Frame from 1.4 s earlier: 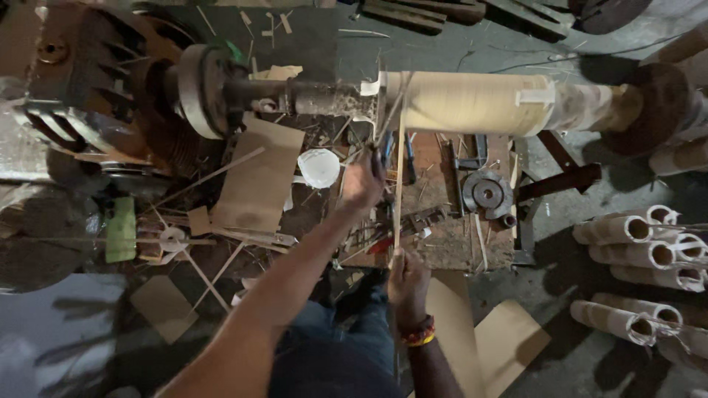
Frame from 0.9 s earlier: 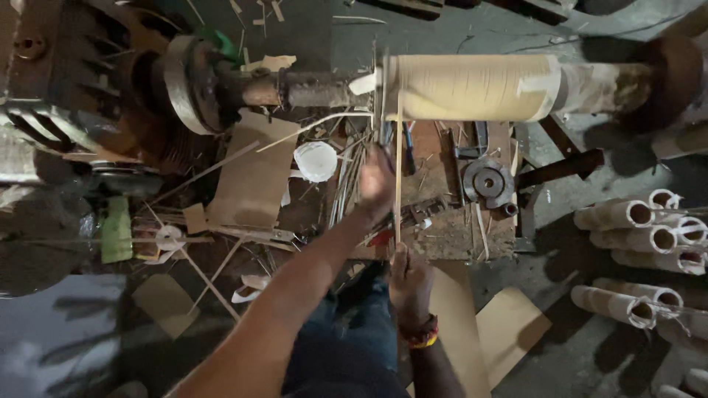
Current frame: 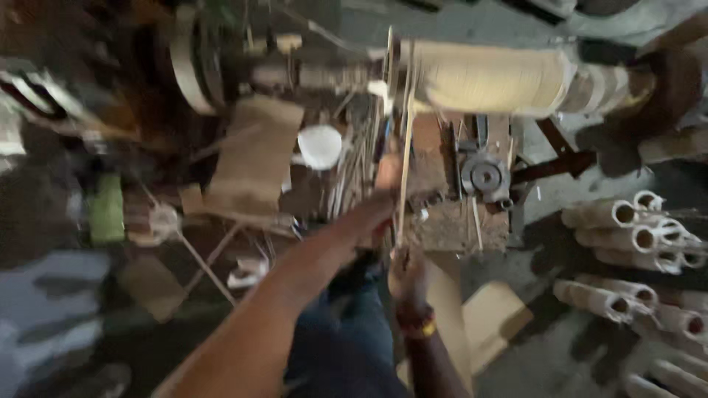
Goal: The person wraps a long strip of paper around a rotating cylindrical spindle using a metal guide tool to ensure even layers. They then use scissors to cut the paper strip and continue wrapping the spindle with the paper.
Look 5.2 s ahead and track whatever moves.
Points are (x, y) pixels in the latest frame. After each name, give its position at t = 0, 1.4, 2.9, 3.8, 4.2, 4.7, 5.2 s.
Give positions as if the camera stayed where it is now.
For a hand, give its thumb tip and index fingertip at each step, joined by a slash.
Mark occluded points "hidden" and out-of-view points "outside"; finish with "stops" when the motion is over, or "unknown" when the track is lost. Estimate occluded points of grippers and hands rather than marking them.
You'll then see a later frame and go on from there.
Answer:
long paper strip: (405, 177) (407, 184) (406, 193) (404, 196) (405, 197) (401, 187) (408, 191)
metal guide tool: (396, 138) (393, 140) (401, 141) (395, 141) (397, 141) (397, 139) (396, 153)
left hand: (394, 143)/(400, 163) (390, 148)/(402, 175) (400, 146)/(409, 178) (390, 143)/(404, 167) (393, 141)/(406, 168) (395, 138)/(402, 154) (398, 168)/(397, 179)
right hand: (403, 250)/(398, 259) (401, 248)/(397, 257) (403, 255)/(402, 271) (402, 251)/(398, 265) (401, 242)/(391, 255) (402, 208)/(397, 215) (409, 202)/(409, 215)

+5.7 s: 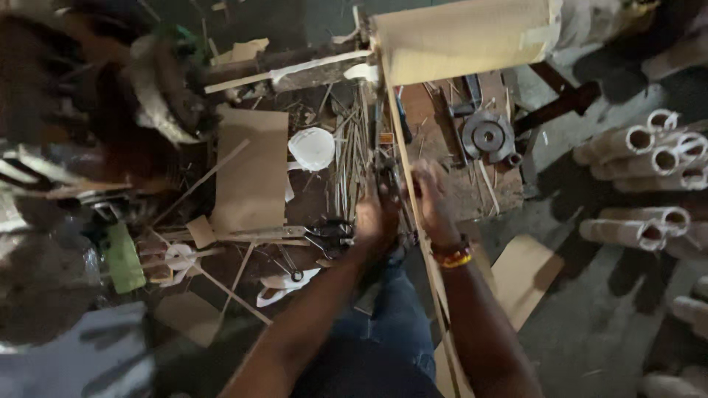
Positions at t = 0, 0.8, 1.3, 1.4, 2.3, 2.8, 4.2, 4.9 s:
long paper strip: (412, 193) (409, 155) stops
metal guide tool: (387, 171) (522, 205) (522, 205) (522, 205) hidden hidden hidden hidden
flat metal blade: hidden (352, 203) (369, 221) (376, 211) (392, 190) (396, 202) (381, 175) (395, 158)
metal hammer: hidden (486, 257) (486, 257) (486, 257) hidden hidden (442, 213) (483, 172)
left hand: (397, 199)/(375, 172) (343, 227)/(350, 205) (367, 224)/(370, 204) (377, 230)/(375, 205) (400, 216)/(401, 217) (399, 236)/(388, 228) (388, 178)/(387, 175) (399, 176)/(399, 162)
right hand: (423, 169)/(410, 179) (380, 168)/(368, 158) (384, 173)/(369, 188) (392, 171)/(379, 165) (409, 156)/(400, 143) (412, 188)/(400, 179) (440, 201)/(439, 187) (455, 157)/(460, 140)

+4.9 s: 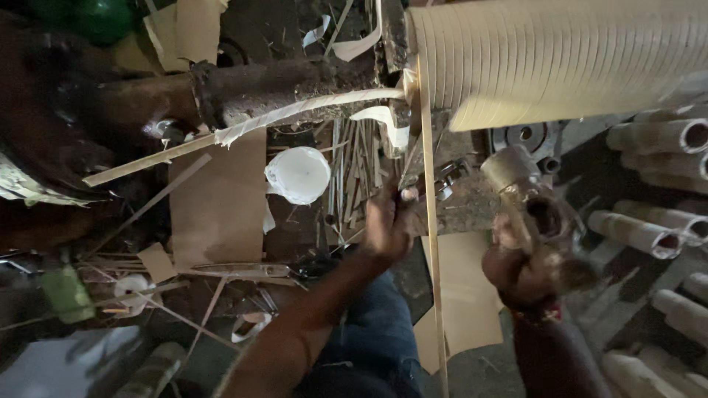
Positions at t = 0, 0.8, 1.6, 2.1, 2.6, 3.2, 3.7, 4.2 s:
flat metal blade: (407, 168) (408, 170) (417, 159) (416, 160) (419, 159) (403, 163) (372, 228) (424, 225)
metal hammer: (537, 216) (464, 174) (598, 106) (499, 84) (572, 169) (517, 227) (536, 189) (505, 213)
left hand: (409, 196)/(412, 175) (410, 189)/(411, 184) (418, 184)/(420, 197) (421, 179)/(423, 188) (416, 191)/(422, 198) (405, 191)/(419, 207) (399, 253)/(392, 243) (432, 245)/(441, 230)
right hand: (507, 223)/(522, 196) (490, 194)/(488, 174) (548, 155)/(533, 148) (504, 132)/(504, 116) (565, 213)/(545, 205) (517, 234)/(531, 209) (532, 231)/(538, 213) (499, 251)/(491, 239)

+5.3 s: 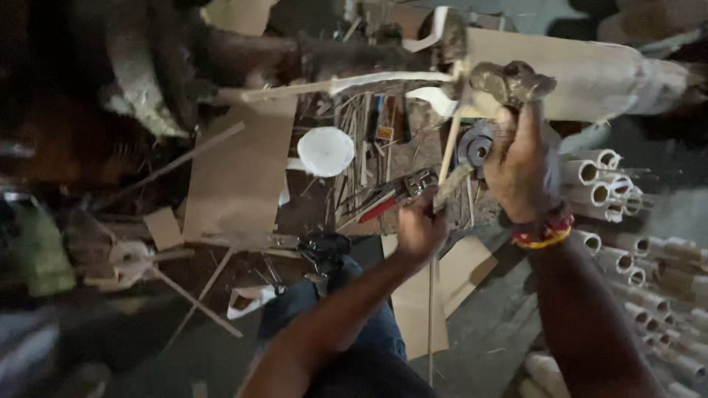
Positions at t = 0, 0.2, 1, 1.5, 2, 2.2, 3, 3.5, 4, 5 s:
long paper strip: (444, 177) (441, 178) (443, 174) (446, 183) (434, 183) (437, 191) (433, 185) (436, 186) (441, 186) (435, 192)
flat metal blade: (451, 186) (445, 192) (450, 182) (455, 187) (438, 196) (446, 202) (444, 202) (447, 199) (453, 205) (461, 195)
metal hammer: (513, 86) (573, 96) (509, 109) (514, 96) (540, 116) (495, 165) (504, 185) (488, 31) outside (493, 198)
left hand: (438, 215)/(443, 199) (435, 210)/(438, 195) (443, 210)/(443, 197) (438, 211)/(438, 192) (438, 206)/(441, 201) (439, 207)/(439, 199) (437, 209)/(438, 204) (436, 208)/(435, 207) (443, 211)/(437, 215) (437, 220)/(431, 218)
right hand: (531, 121)/(533, 113) (532, 114)/(546, 90) (503, 148)/(506, 138) (508, 123)/(513, 121) (529, 146)/(528, 136) (498, 177)/(497, 160) (496, 194)/(495, 186) (523, 28)/(520, 44) outside (477, 211)/(481, 206)

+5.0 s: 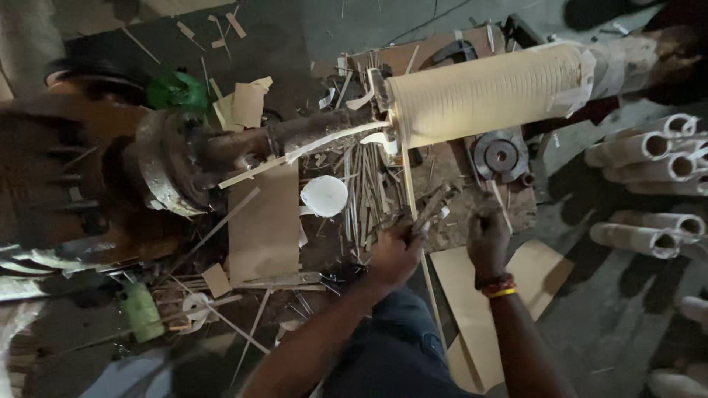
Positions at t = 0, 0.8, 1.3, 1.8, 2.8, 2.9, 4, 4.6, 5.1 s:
long paper strip: (414, 210) (441, 273) stops
flat metal blade: (429, 210) (421, 219) (360, 243) (255, 234) (263, 244) stops
metal hammer: (487, 201) (474, 194) stops
short paper strips: (227, 321) (227, 321) (227, 321) (227, 321) (227, 321) (227, 321) outside outside outside
left hand: (425, 234)/(422, 234) (422, 238)/(417, 241) (364, 275)/(356, 261) (292, 282)/(269, 267) (150, 336)/(148, 328) (137, 362)/(129, 357) outside outside outside
right hand: (474, 216)/(478, 210) (446, 198)/(438, 198) (434, 212)/(428, 225) (436, 279)/(442, 258) (326, 315)/(326, 304) (320, 318)/(318, 305) (278, 375)/(275, 342) outside outside

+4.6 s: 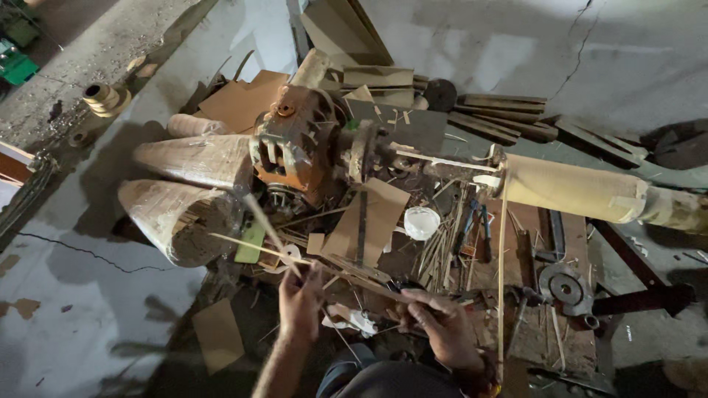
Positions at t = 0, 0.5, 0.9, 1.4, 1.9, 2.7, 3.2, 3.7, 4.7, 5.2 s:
black-handled scissors: (376, 276) (376, 276) (376, 276) (376, 276) (376, 276) (376, 276) (376, 276) (376, 276) (390, 288) (403, 294)
short paper strips: (285, 258) (386, 303) (431, 306) (449, 287) (479, 262) (514, 254) (522, 240) (446, 263) (270, 315) (256, 320)
left hand: (320, 264)/(318, 268) (394, 316)/(398, 295) (398, 335)/(408, 311) (421, 301)/(429, 293) (462, 271)/(463, 270) (505, 267)/(510, 264) (524, 239)/(528, 247) (521, 257)/(520, 248) (303, 297)/(301, 286) (281, 300)/(279, 289)
right hand: (414, 308)/(405, 288) (470, 320)/(456, 303) (480, 293)/(465, 287) (477, 271)/(481, 254) (493, 258)/(499, 240) (524, 241)/(530, 231) (536, 203)/(536, 196) (547, 225)/(546, 223) (394, 304)/(398, 280) (416, 320)/(415, 301)

